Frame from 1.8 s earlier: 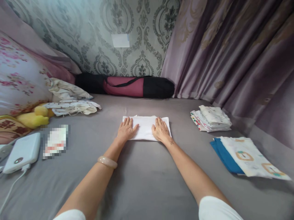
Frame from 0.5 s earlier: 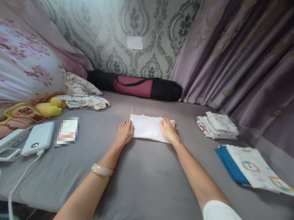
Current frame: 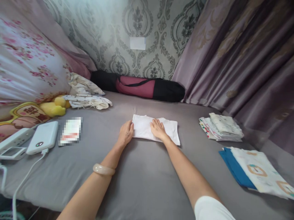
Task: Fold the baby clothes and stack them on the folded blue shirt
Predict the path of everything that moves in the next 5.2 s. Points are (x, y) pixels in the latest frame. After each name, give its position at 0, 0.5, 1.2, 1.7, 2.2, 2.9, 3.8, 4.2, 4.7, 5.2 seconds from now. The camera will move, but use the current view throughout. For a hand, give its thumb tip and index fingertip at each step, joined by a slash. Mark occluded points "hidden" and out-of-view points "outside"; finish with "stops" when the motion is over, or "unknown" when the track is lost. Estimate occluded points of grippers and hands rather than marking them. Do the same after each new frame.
plain white garment: (155, 130) (155, 130) (155, 130) (155, 130) (155, 129) (155, 129) (143, 126) (141, 125) stops
left hand: (133, 124)/(133, 121) (130, 122)/(131, 120) (133, 123)/(133, 120) (144, 126)/(146, 121) (155, 126)/(156, 122) (157, 126)/(155, 120) (134, 127)/(136, 126) (127, 119)/(133, 129) (133, 127)/(131, 130) (129, 127)/(130, 126)
right hand: (152, 122)/(153, 119) (135, 122)/(138, 115) (172, 120)/(171, 117) (179, 131)/(178, 134) (172, 129)/(175, 133) (171, 123)/(171, 123) (140, 119)/(141, 115) (134, 121)/(136, 118) (146, 113)/(149, 105) (138, 119)/(142, 111)

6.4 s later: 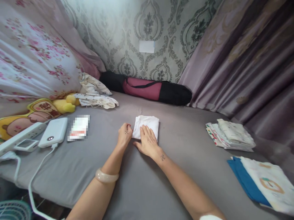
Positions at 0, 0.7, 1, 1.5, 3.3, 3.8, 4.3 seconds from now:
plain white garment: (147, 128) (158, 113) (162, 125) (161, 128) (158, 128) (157, 133) (156, 141)
left hand: (128, 127)/(131, 126) (134, 124)/(136, 125) (137, 125)/(137, 126) (138, 127)/(138, 127) (145, 131)/(143, 130) (147, 132)/(148, 131) (149, 134)/(149, 127)
right hand: (135, 140)/(141, 127) (162, 112)/(160, 111) (168, 132)/(169, 126) (156, 120)/(154, 115) (168, 128)/(169, 128) (164, 132)/(165, 133) (179, 139)/(169, 141)

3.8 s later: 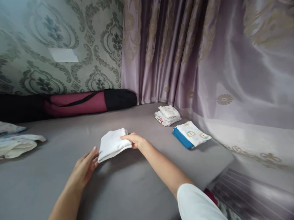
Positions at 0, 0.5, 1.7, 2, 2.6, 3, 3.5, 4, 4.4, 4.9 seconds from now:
plain white garment: (113, 144) (115, 153) (192, 128) stops
white printed long-sleeved baby shirt: (17, 145) (17, 145) (17, 145) (17, 145) (17, 145) (17, 145) outside outside (46, 138) (42, 154)
left hand: (100, 150)/(102, 148) (102, 151)/(101, 144) (103, 149)/(109, 143) (103, 151)/(108, 144) (110, 151)/(110, 147) (90, 146)/(90, 144) (20, 152)/(22, 145) (50, 135)/(54, 132) (92, 113)/(90, 119) (95, 114)/(95, 119)
right hand: (121, 139)/(122, 139) (130, 139)/(124, 146) (199, 128)/(198, 127) (205, 130)/(218, 127) (170, 127)/(169, 122) (128, 143)/(125, 138) (112, 149)/(109, 144) (112, 148)/(109, 144) (114, 140)/(113, 133) (110, 130)/(115, 124)

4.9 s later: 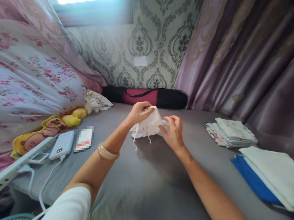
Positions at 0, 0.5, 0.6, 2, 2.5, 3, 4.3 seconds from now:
white printed long-sleeved baby shirt: (149, 125) (174, 127) (174, 125) (170, 106) (166, 116) (167, 120) (164, 152)
left hand: (154, 108)/(152, 112) (146, 124)/(144, 120) (145, 119)/(143, 116) (150, 100)/(147, 100) (154, 105)/(151, 105) (154, 103)/(151, 103) (140, 113)/(140, 114)
right hand: (159, 125)/(164, 121) (183, 96)/(183, 99) (187, 94)/(187, 96) (187, 106)/(187, 106) (186, 106)/(186, 111) (183, 108)/(184, 109) (190, 118)/(187, 120)

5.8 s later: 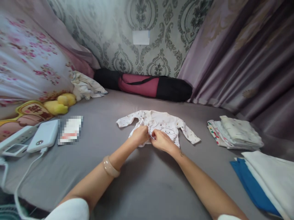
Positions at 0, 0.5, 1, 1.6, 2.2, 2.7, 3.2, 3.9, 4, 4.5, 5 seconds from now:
left hand: (147, 135)/(148, 135) (149, 133)/(150, 132) (145, 133)/(147, 131) (151, 138)/(154, 139) (150, 135)/(151, 136) (157, 137)/(155, 130) (153, 133)/(156, 128) (155, 137)/(157, 134) (154, 136)/(156, 132) (165, 117)/(166, 117) (164, 118)/(164, 118)
right hand: (152, 139)/(152, 138) (157, 130)/(156, 132) (156, 132)/(155, 133) (154, 134)/(156, 138) (151, 119)/(152, 121) (156, 117)/(155, 115) (160, 118)/(158, 117) (165, 124)/(162, 122) (181, 121)/(178, 119) (195, 138)/(194, 137) (203, 127)/(201, 126)

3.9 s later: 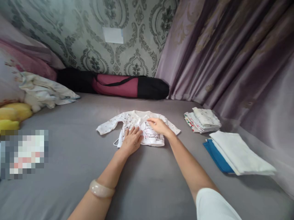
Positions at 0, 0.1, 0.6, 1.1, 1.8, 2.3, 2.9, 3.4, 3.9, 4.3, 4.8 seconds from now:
left hand: (141, 136)/(143, 133) (140, 136)/(142, 132) (148, 116)/(150, 116) (148, 116)/(148, 117) (171, 108)/(171, 114) (160, 110)/(158, 109) (140, 113)/(139, 112) (155, 111)/(154, 112) (156, 112)/(156, 114) (156, 111)/(155, 112) (136, 118)/(132, 119)
right hand: (150, 122)/(146, 121) (163, 117)/(160, 116) (177, 129)/(176, 129) (181, 119)/(180, 119) (181, 112)/(179, 112) (167, 111)/(165, 110) (159, 119)/(157, 118) (156, 124)/(154, 124) (158, 125)/(154, 125) (157, 128)/(153, 127) (157, 119)/(153, 115)

